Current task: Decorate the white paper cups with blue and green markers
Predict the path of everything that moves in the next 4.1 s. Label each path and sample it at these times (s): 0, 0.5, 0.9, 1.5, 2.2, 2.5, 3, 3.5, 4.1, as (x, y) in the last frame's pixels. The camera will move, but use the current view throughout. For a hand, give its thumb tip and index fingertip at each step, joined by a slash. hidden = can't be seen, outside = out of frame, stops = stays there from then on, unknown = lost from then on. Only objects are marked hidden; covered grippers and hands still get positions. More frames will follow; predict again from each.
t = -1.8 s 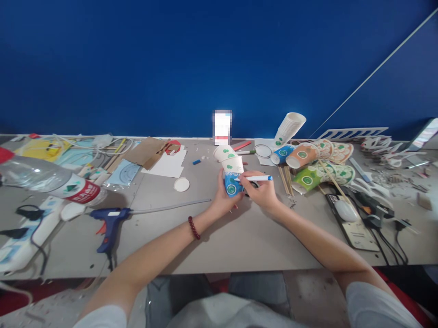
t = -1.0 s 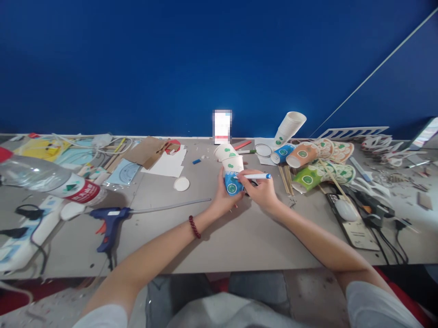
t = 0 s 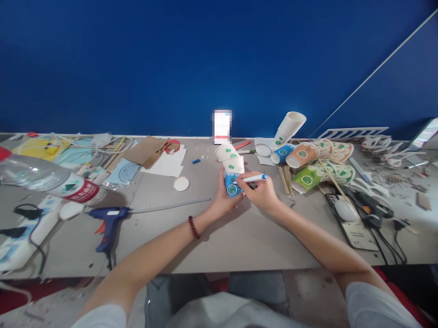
blue marker with white barrel: (251, 179) (251, 179) (251, 178) (253, 175) (253, 174) (252, 176) (252, 175) (259, 170) (262, 172)
left hand: (247, 192)/(222, 167) (246, 192)/(223, 167) (246, 192)/(222, 166) (246, 193)/(225, 165) (247, 194)/(226, 164) (248, 194)/(225, 165) (248, 194)/(225, 165) (238, 177)/(222, 165) (238, 180)/(229, 175)
right hand: (237, 178)/(236, 181) (237, 178)/(235, 180) (237, 178)/(235, 180) (238, 175)/(236, 176) (238, 175)/(236, 177) (237, 177)/(236, 179) (238, 176)/(237, 178) (243, 169)/(242, 173) (245, 172)/(243, 174)

